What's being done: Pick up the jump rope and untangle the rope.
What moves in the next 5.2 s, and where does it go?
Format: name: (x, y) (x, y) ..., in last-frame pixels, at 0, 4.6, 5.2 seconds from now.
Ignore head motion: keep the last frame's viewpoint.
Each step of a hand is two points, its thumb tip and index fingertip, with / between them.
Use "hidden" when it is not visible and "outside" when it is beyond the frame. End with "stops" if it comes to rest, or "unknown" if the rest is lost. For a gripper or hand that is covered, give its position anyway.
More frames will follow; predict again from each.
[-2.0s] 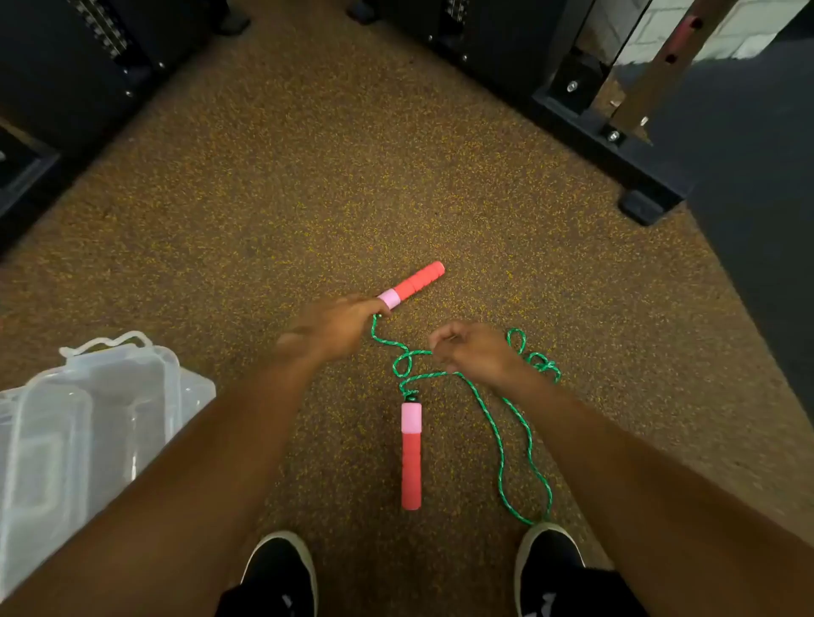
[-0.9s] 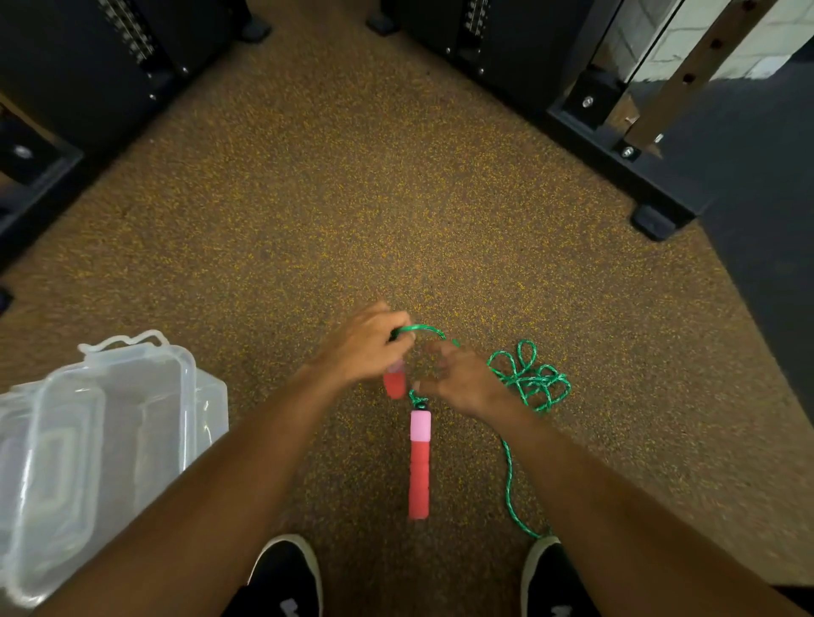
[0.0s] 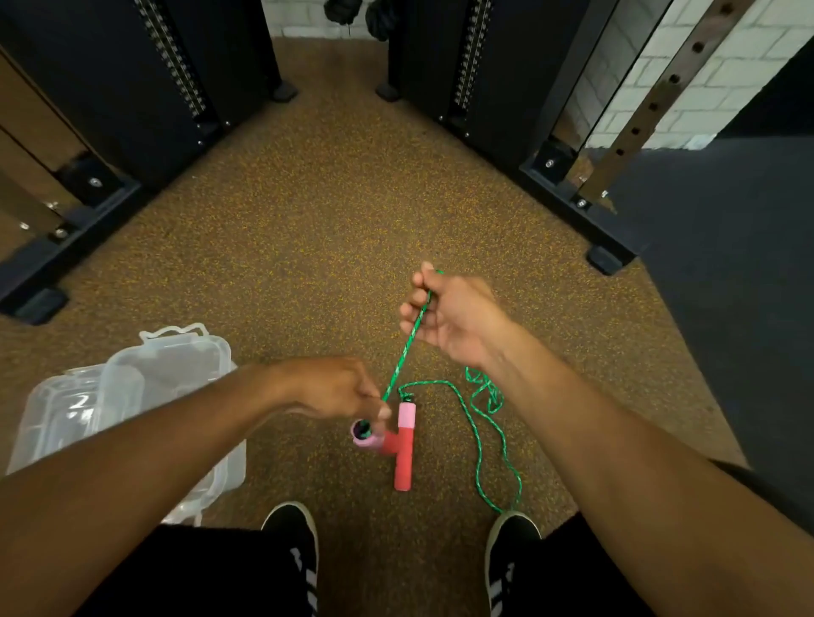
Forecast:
green jump rope with red and pink handles: (404, 397) (426, 411) (472, 363)
left hand: (393, 412)/(384, 434) (384, 538)/(357, 513) unknown
right hand: (418, 268)/(410, 283) (530, 151)/(540, 154) (481, 152)/(492, 165)

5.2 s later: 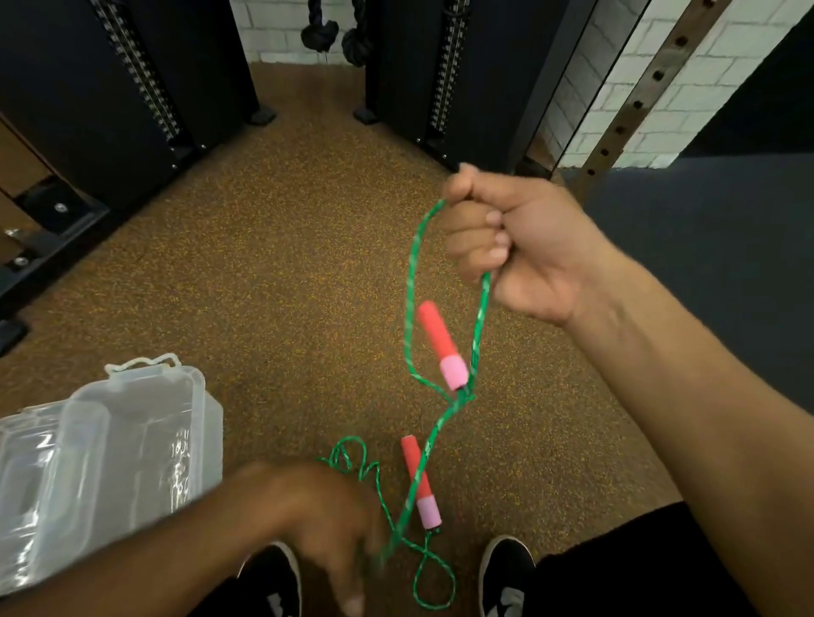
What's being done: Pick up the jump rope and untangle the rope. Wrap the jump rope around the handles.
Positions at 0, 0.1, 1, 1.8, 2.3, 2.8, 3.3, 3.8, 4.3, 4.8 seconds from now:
green jump rope with red and pink handles: (454, 397) (445, 360) (453, 384) (392, 438) (384, 371) (365, 376) (337, 352) (330, 342) (351, 327) (358, 322)
right hand: (455, 176)/(467, 190) (416, 193)/(427, 213) (430, 196)/(435, 209) (410, 214)/(415, 241) (425, 221)/(454, 256) (455, 266)/(451, 293) (399, 315)/(403, 350) (391, 310)/(398, 346) (391, 315)/(400, 349) (373, 332)/(385, 363)

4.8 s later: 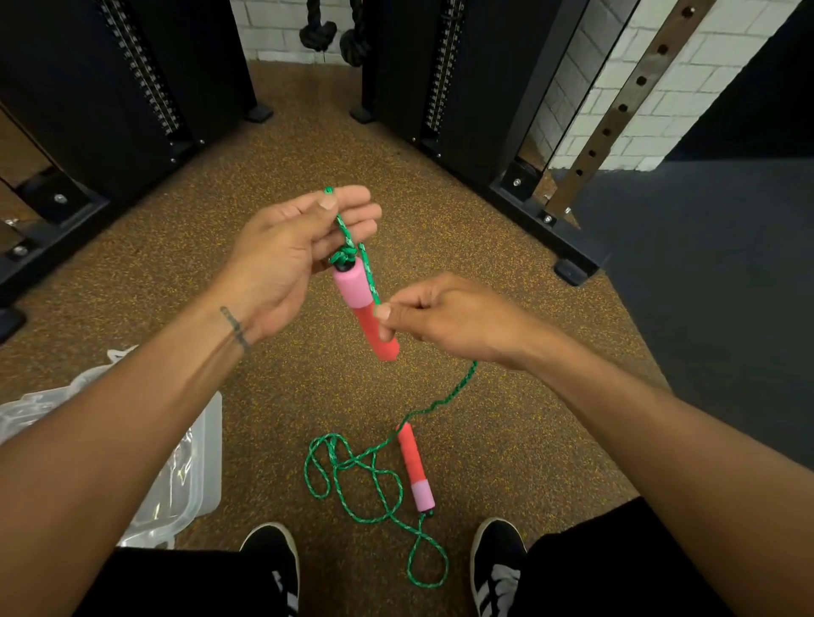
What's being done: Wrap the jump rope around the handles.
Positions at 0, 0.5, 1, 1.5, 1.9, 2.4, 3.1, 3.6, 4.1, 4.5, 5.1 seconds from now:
green jump rope with red and pink handles: (361, 300) (376, 333) (369, 352) (385, 345) (375, 336) (368, 339) (370, 331) (348, 317) (356, 336) (365, 342) (352, 323)
left hand: (338, 198)/(364, 194) (392, 268)/(418, 273) (393, 249)/(417, 272) (399, 246)/(428, 261) (384, 226)/(409, 238) (382, 226)/(414, 237) (372, 207)/(399, 222) (380, 237)/(403, 259) (386, 249)/(412, 270) (378, 228)/(403, 241) (355, 218)/(382, 220)
right hand: (375, 308)/(386, 339) (398, 252)/(399, 277) (411, 233)/(406, 260) (408, 242)/(401, 259) (393, 261)/(386, 269) (385, 267)/(383, 260) (395, 261)/(386, 281) (371, 281)/(380, 293) (390, 250)/(402, 258) (398, 257)/(391, 275) (366, 294)/(370, 315)

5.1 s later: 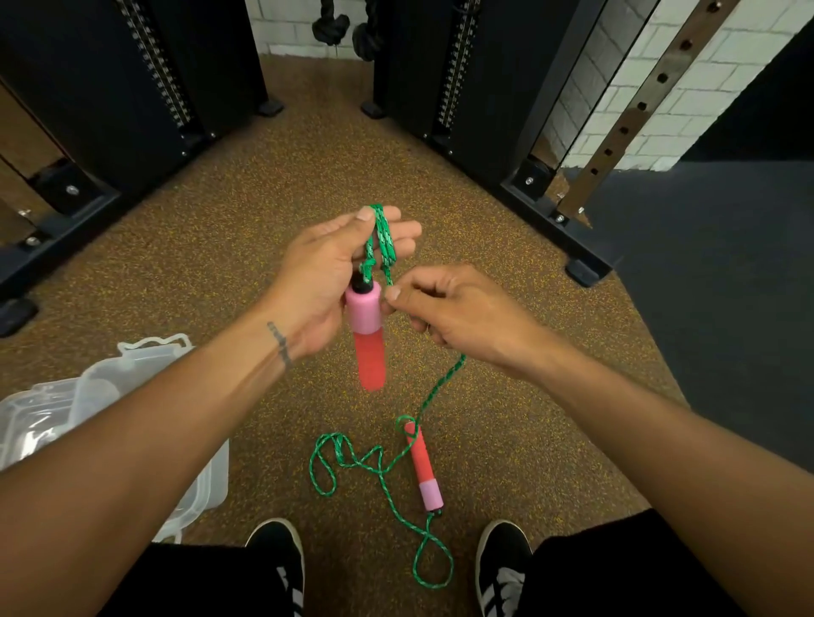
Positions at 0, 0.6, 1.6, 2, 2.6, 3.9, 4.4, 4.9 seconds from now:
green jump rope with red and pink handles: (366, 321) (369, 325) (393, 335) (388, 343) (370, 323) (390, 325) (372, 324) (373, 330)
left hand: (372, 213)/(399, 216) (381, 225)/(403, 226) (408, 239)/(439, 242) (426, 261)/(453, 273) (389, 223)/(413, 222) (396, 219)/(429, 230) (391, 227)/(411, 219) (402, 250)/(421, 267)
right hand: (382, 291)/(385, 313) (382, 320)/(389, 340) (413, 284)/(400, 291) (432, 277)/(408, 279) (387, 294)/(398, 323) (410, 278)/(401, 296) (392, 294)/(410, 324) (397, 278)/(405, 289)

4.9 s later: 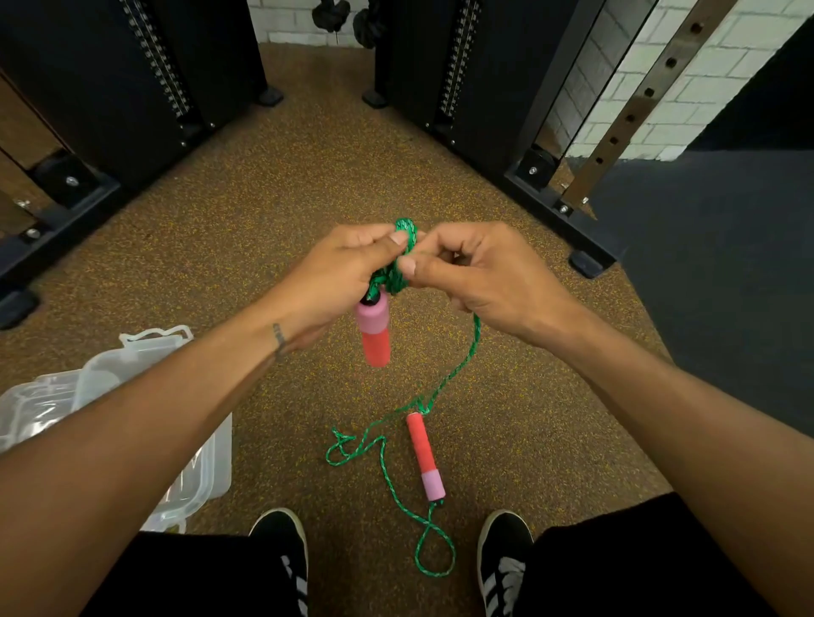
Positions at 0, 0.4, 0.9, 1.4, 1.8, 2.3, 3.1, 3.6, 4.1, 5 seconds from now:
green jump rope with red and pink handles: (374, 319) (377, 341) (368, 325) (351, 322) (359, 322) (349, 371) (379, 347) (343, 309) (376, 391) (336, 330)
left hand: (403, 238)/(423, 255) (414, 249)/(445, 278) (375, 203)/(417, 224) (378, 241)/(407, 204) (403, 244)/(436, 218) (393, 239)/(449, 264) (416, 245)/(457, 197) (360, 233)/(393, 189) (411, 290)/(464, 299) (364, 265)/(398, 226)
right hand: (398, 266)/(406, 277) (414, 234)/(435, 236) (401, 254)/(385, 264) (371, 285)/(377, 317) (404, 269)/(402, 287) (415, 196)/(437, 211) (419, 274)/(397, 282) (378, 300)/(378, 335) (424, 226)/(431, 245) (381, 277)/(384, 307)

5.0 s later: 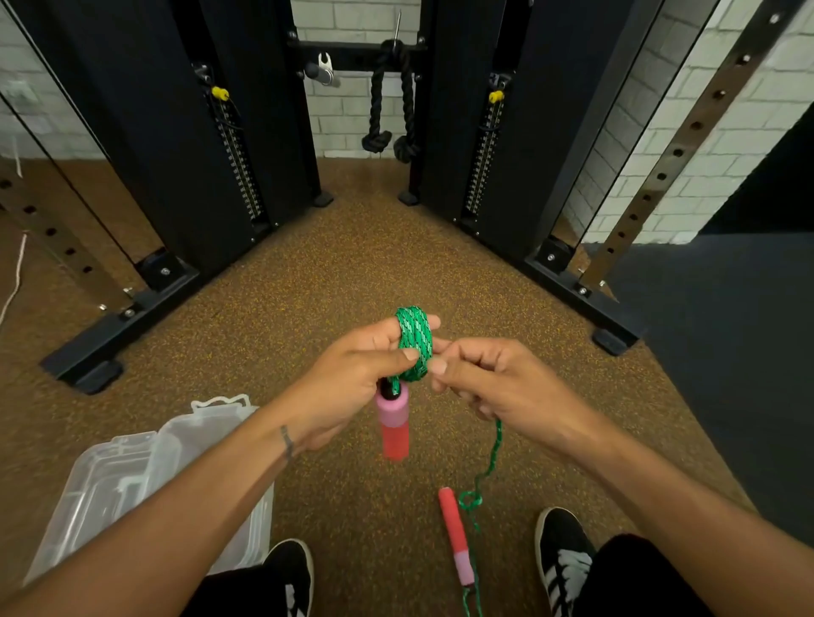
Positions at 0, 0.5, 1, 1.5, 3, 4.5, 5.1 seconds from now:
green jump rope with red and pink handles: (394, 405) (404, 429) (409, 435) (374, 397) (386, 405) (382, 440) (371, 403)
left hand: (415, 355)/(441, 325) (431, 367)/(463, 361) (442, 350)/(476, 361) (392, 298)/(426, 294) (406, 309)/(442, 292) (443, 360)/(478, 375) (401, 312)/(438, 299)
right hand: (430, 365)/(432, 389) (450, 336)/(452, 346) (447, 325)/(434, 350) (400, 387)/(392, 407) (419, 358)/(406, 389) (457, 305)/(464, 345) (414, 363)/(406, 402)

